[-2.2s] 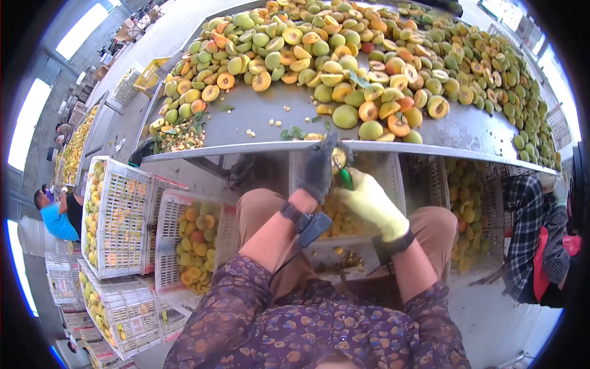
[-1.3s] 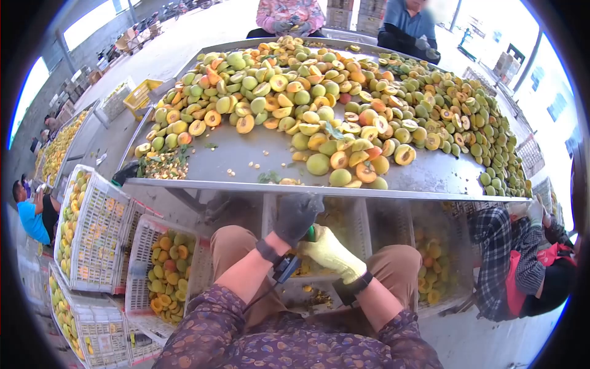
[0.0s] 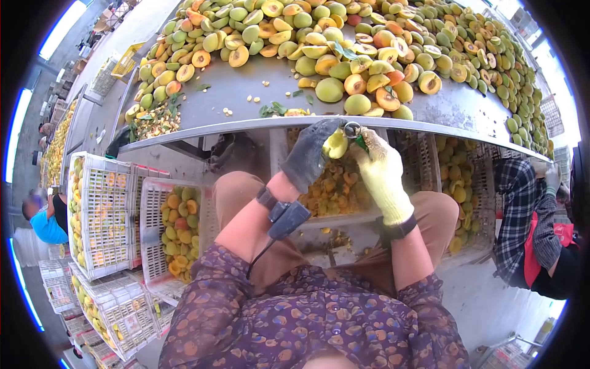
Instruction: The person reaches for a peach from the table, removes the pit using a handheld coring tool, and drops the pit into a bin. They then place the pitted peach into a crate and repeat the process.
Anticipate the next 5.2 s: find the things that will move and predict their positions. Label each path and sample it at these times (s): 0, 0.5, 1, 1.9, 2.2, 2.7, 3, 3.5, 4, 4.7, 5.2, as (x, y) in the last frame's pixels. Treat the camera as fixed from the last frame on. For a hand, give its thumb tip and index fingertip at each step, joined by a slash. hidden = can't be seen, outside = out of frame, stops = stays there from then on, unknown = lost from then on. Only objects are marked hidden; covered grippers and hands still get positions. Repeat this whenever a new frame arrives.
green-handled coring tool: (358, 137) (360, 137) (341, 177) (332, 211) (315, 191) (330, 157) (332, 152) (325, 169) (329, 189) (334, 178) (353, 179)
small yellow-green peach half: (336, 144) (334, 149) (174, 205) hidden hidden hidden hidden hidden hidden hidden hidden
orange-fleshed peach half: (239, 56) (239, 56) (239, 56) (243, 61) (262, 81) (306, 136) (317, 135) (314, 146) (306, 134) (164, 236) hidden
left hand: (341, 150)/(345, 124) (333, 153)/(343, 132) (175, 192)/(180, 185) (249, 59)/(231, 58) (270, 80)/(262, 82) (315, 134)/(310, 113) (331, 136)/(321, 114) (314, 118)/(327, 126) (308, 114)/(319, 112) (163, 194)/(160, 186) (328, 44)/(309, 48)
right hand: (358, 147)/(360, 133) (363, 148)/(364, 133) (340, 182)/(345, 173) (335, 216)/(337, 209) (320, 198)/(321, 186) (330, 170)/(334, 159) (330, 164)/(337, 157) (318, 187)/(324, 184) (319, 211)/(321, 204) (334, 191)/(338, 176) (353, 187)/(357, 182)

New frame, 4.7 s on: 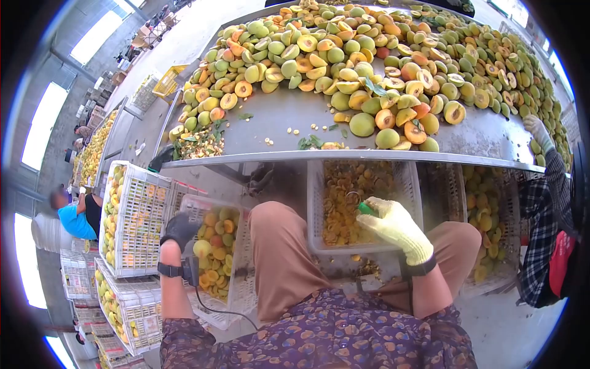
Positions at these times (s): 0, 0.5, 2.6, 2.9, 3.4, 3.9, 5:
green-handled coring tool: (363, 207) (381, 208) (367, 193) (361, 204) (356, 215) (380, 188) (386, 193)
yellow peach half: hidden hidden (363, 174) (358, 184) (362, 194) (350, 179) (300, 180)
left hand: (205, 211)/(202, 203) (359, 80)/(342, 83) (358, 163)/(361, 156) (358, 159)/(366, 174) (360, 168)/(373, 182) (351, 183)/(356, 169) (297, 181)/(303, 165)
right hand: (362, 218)/(367, 205) (379, 216)/(384, 211) (353, 205)/(352, 203) (352, 226)/(357, 227) (346, 234)/(341, 230) (374, 198)/(378, 193) (384, 201)/(392, 196)

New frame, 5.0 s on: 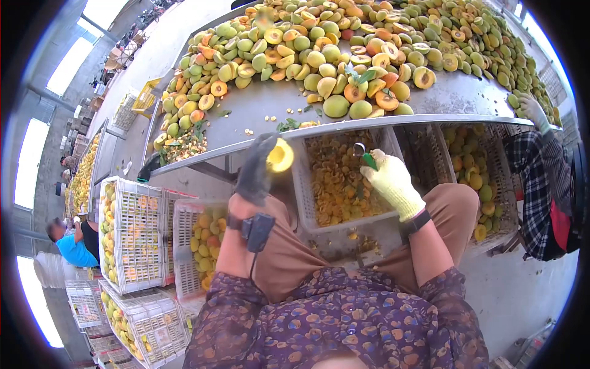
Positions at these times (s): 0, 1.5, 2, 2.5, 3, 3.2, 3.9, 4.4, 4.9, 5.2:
green-handled coring tool: (367, 159) (365, 140) (339, 162) (335, 168) (332, 168) (331, 171) (332, 186) (333, 187) (338, 205) (336, 208)
yellow peach half: (326, 87) (337, 148) (318, 152) (323, 154) (323, 152) (325, 157) (329, 168) (328, 168) (338, 188) (340, 193)
left hand: (278, 158)/(280, 140) (353, 157)/(345, 137) (329, 155)/(321, 135) (329, 151)/(328, 143) (323, 147)/(325, 142) (327, 152)/(328, 144) (324, 142)/(334, 157) (317, 143)/(333, 158) (329, 160)/(344, 180) (333, 161)/(345, 183)
right hand: (366, 166)/(373, 161) (357, 153)/(356, 144) (338, 173)/(342, 165) (335, 176)/(340, 169) (333, 178)/(331, 173) (328, 190)/(330, 188) (327, 211)/(332, 207) (324, 205)/(327, 204) (330, 225)/(326, 211) (330, 232)/(325, 219)

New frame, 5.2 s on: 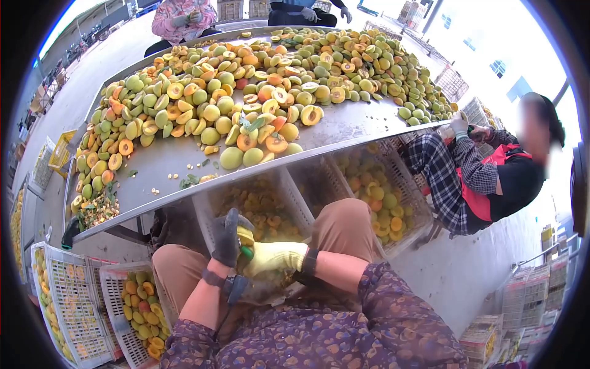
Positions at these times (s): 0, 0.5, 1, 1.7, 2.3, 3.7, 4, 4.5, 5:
green-handled coring tool: (246, 251) (248, 242) (261, 213) (272, 226) hidden (245, 200) (242, 206) (238, 209) (245, 196)
yellow peach half: (244, 236) (234, 220) (233, 213) (147, 235) hidden hidden hidden hidden hidden
yellow-green peach half: (210, 136) (210, 136) (210, 136) (210, 136) (210, 136) (224, 198) (221, 194) (226, 196) (224, 186)
left hand: (233, 209)/(248, 227) (209, 203)/(230, 208) (234, 215)/(230, 203) (144, 236)/(141, 223) (194, 146)/(186, 132) (219, 199)/(210, 183) (226, 197)/(220, 185) (211, 188)/(224, 183) (213, 183)/(221, 174)
right hand: (246, 273)/(240, 263) (243, 260)/(244, 258) (259, 219)/(262, 211) (271, 236)/(274, 228) (277, 258)/(277, 260) (241, 211)/(243, 200) (240, 214)/(242, 203) (238, 214)/(242, 208) (238, 210)/(237, 203)

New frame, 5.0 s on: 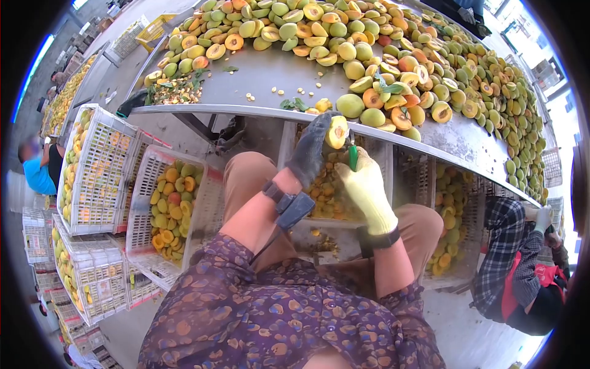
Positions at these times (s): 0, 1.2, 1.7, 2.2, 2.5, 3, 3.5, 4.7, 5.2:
green-handled coring tool: (353, 154) (333, 175) (335, 181) (354, 167) (354, 160) (348, 195) hidden (356, 151) (347, 157)
yellow-green peach half: (336, 132) (330, 155) (334, 161) (328, 153) (332, 158) (281, 142) hidden hidden hidden
large green peach half: (349, 105) (349, 105) (349, 105) (349, 105) (349, 105) (349, 105) (349, 105) (340, 129) (340, 135)
left hand: (328, 122)/(339, 117) (329, 128)/(338, 145) (333, 135)/(345, 150) (327, 141)/(337, 140) (332, 146)/(339, 139) (281, 131)/(287, 118) (275, 94)/(266, 77) (344, 133)/(348, 116) (331, 119)/(344, 120)
right hand: (339, 164)/(340, 156) (324, 191)/(331, 192) (323, 200)/(319, 197) (351, 175)/(353, 170) (350, 167)/(354, 161) (348, 205)/(349, 202) (334, 223)/(333, 223) (350, 159)/(356, 148) (343, 164)/(350, 158)

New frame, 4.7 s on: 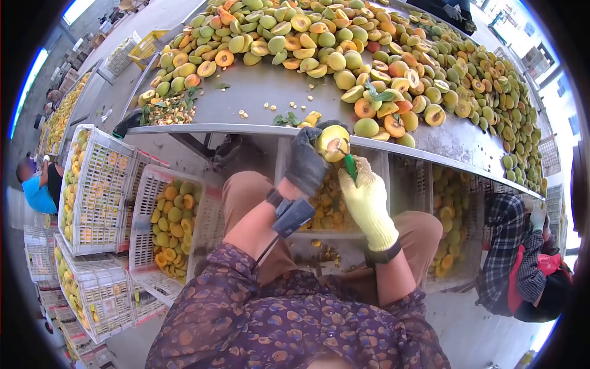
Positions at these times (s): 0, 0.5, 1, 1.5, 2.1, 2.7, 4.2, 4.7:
green-handled coring tool: (349, 164) (341, 170) (338, 174) (338, 181) (339, 190) (334, 224) (341, 211) (347, 226)
large green peach half: (333, 143) (333, 149) (334, 152) (337, 161) (334, 152) (156, 200) hidden hidden
green peach half: (366, 128) (366, 128) (366, 128) (366, 128) (366, 128) (366, 128) (366, 128) (368, 109)
left hand: (337, 147)/(340, 129) (323, 133)/(337, 133) (332, 139)/(335, 133) (341, 140)/(347, 152) (324, 128)/(337, 131) (156, 183)/(157, 177) (360, 127)/(352, 124) (361, 99)/(370, 104)
right hand: (344, 172)/(350, 161) (338, 177)/(345, 170) (329, 185)/(331, 179) (331, 202)/(334, 202) (325, 213)/(325, 210) (339, 233)/(339, 230) (345, 226)/(345, 224) (351, 231)/(350, 229)

